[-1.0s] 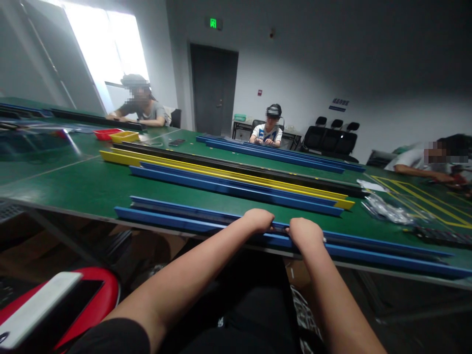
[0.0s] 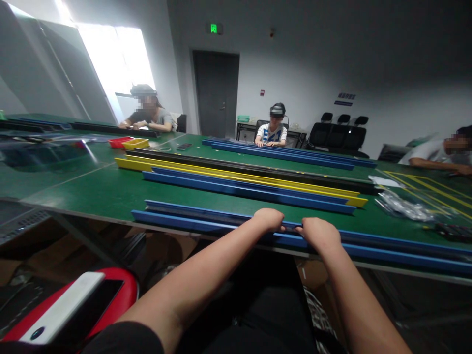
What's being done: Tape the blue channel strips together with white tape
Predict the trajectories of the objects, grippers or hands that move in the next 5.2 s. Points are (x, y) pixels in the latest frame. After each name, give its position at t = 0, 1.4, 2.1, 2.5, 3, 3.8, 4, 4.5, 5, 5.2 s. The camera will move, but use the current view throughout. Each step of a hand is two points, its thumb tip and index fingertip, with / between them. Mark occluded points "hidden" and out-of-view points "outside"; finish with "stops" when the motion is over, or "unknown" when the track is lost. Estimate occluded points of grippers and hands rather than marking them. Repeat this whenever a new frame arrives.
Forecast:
long blue channel strip: (292, 234) (291, 234) (291, 235) (288, 236) (270, 230) (254, 229) (249, 231) (242, 227) (225, 224) (212, 221)
left hand: (285, 231)/(279, 225) (285, 231)/(279, 225) (286, 230)/(279, 225) (284, 230)/(280, 226) (264, 226)/(261, 224) (248, 223)/(245, 221) (261, 226)/(258, 222) (289, 231)/(285, 227) (273, 230)/(267, 226) (248, 225)/(244, 223)
right hand: (297, 228)/(305, 231) (298, 228)/(305, 231) (297, 228)/(305, 231) (297, 228)/(305, 230) (284, 225)/(286, 225) (300, 229)/(302, 228) (303, 228)/(302, 229) (302, 228)/(302, 230) (283, 228)/(287, 228) (289, 227)/(289, 222)

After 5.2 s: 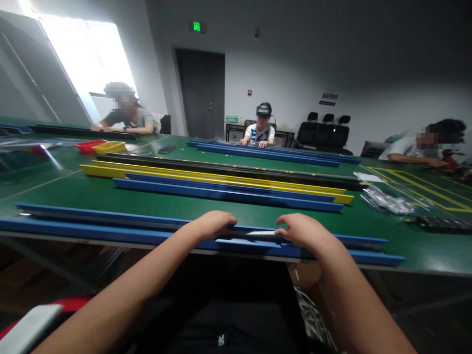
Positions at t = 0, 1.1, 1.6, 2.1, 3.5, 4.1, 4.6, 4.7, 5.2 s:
long blue channel strip: (193, 232) (195, 234) (188, 234) (184, 236) (128, 230) (68, 229) (78, 226) (78, 227) (88, 225)
left hand: (234, 233)/(230, 231) (244, 235)/(243, 230) (271, 237)/(269, 234) (256, 235)/(253, 235) (280, 239)/(278, 237) (235, 236)/(233, 233) (235, 235)/(233, 231) (241, 236)/(239, 232) (276, 242)/(271, 237)
right hand: (277, 233)/(278, 226) (285, 235)/(287, 234) (285, 235)/(288, 235) (273, 237)/(275, 234) (291, 236)/(293, 239) (266, 235)/(268, 230) (277, 240)/(283, 237) (278, 240)/(283, 237) (284, 241)/(286, 238)

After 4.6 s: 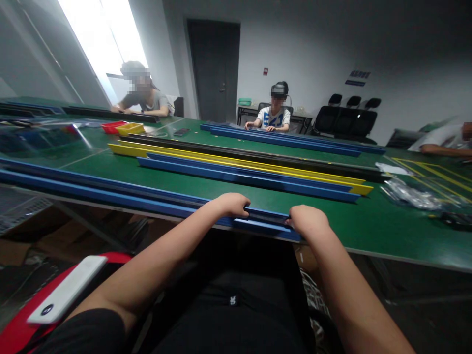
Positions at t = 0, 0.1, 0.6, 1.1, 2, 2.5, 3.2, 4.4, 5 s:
white tape roll: hidden hidden hidden hidden (323, 225) (301, 204) (290, 198) stops
left hand: (247, 215)/(245, 211) (253, 216)/(251, 212) (285, 224)/(281, 219) (296, 226)/(288, 220) (296, 225)/(291, 221) (295, 226)/(291, 220) (297, 228)/(290, 220) (297, 226)/(289, 220) (307, 227)/(295, 220)
right hand: (287, 223)/(293, 220) (288, 222)/(293, 220) (294, 224)/(296, 222) (299, 225)/(302, 225) (309, 229)/(308, 230) (299, 205)/(299, 196) (296, 199)/(296, 209) stops

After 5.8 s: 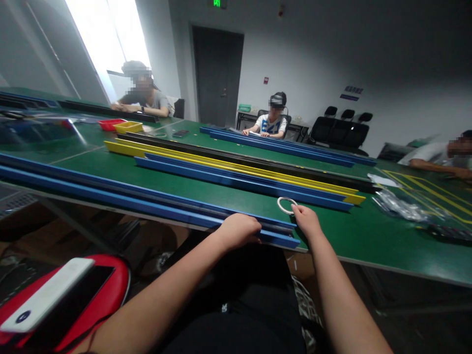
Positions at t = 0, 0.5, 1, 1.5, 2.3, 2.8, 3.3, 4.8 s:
long blue channel strip: (114, 195) (113, 195) (112, 195) (109, 196) (112, 188) (79, 97) (253, 6) (343, 244)
left hand: (259, 243)/(254, 234) (258, 241)/(256, 232) (239, 232)/(242, 222) (247, 232)/(251, 229) (178, 198)/(190, 192) (138, 154)/(158, 158) (230, 130)/(230, 144) (259, 219)/(250, 216)
right hand: (293, 205)/(295, 217) (265, 216)/(268, 221) (262, 217)/(265, 222) (265, 236)/(270, 218) (281, 239)/(282, 216) (247, 254)/(257, 232) (248, 235)/(241, 228) (276, 239)/(278, 214)

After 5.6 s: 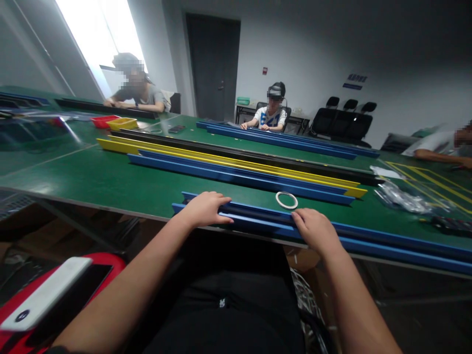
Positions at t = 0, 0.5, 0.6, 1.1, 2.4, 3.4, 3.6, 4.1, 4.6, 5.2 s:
long blue channel strip: (383, 248) (424, 248) (425, 249) (425, 247) (392, 238) stops
white tape roll: (286, 200) (286, 200) (286, 200) (286, 200) (267, 199) stops
left hand: (233, 222)/(233, 201) (242, 223)/(244, 202) (236, 220)/(238, 199) (243, 219)/(243, 202) (250, 218)/(259, 202) (250, 217)/(256, 204) (250, 218)/(258, 201) (249, 217)/(257, 205) (248, 215)/(258, 203) (252, 214)/(255, 212)
right hand: (292, 214)/(293, 218) (285, 213)/(285, 213) (296, 214)/(294, 214) (302, 206)/(300, 207) (261, 208)/(261, 204) (261, 209)/(260, 204) (261, 209)/(260, 203) (261, 208)/(260, 204) (260, 209)/(259, 205) (259, 211)/(257, 207)

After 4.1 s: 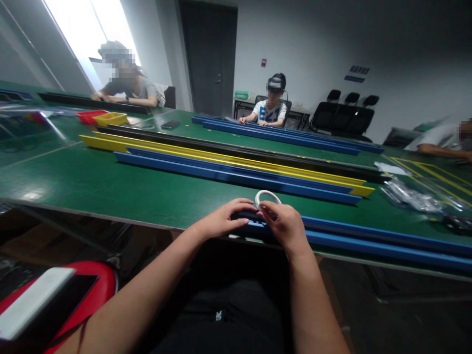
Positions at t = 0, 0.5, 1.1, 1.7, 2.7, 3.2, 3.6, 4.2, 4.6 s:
white tape roll: (268, 201) (268, 201) (267, 202) (266, 202) (265, 203) (279, 214) hidden hidden hidden
left hand: (249, 223)/(258, 210) (247, 222)/(258, 207) (252, 221)/(255, 217) (254, 217)/(254, 218) (254, 217)/(256, 215) (243, 209)/(240, 211) (240, 212)/(234, 215) (235, 213)/(232, 215) (234, 213)/(231, 215)
right hand: (262, 213)/(260, 207) (261, 214)/(260, 208) (260, 215)/(258, 211) (259, 216)/(256, 212) (258, 217)/(256, 212) (273, 218)/(270, 214) (280, 219)/(280, 215) (282, 221)/(285, 217) (282, 220)/(287, 217)

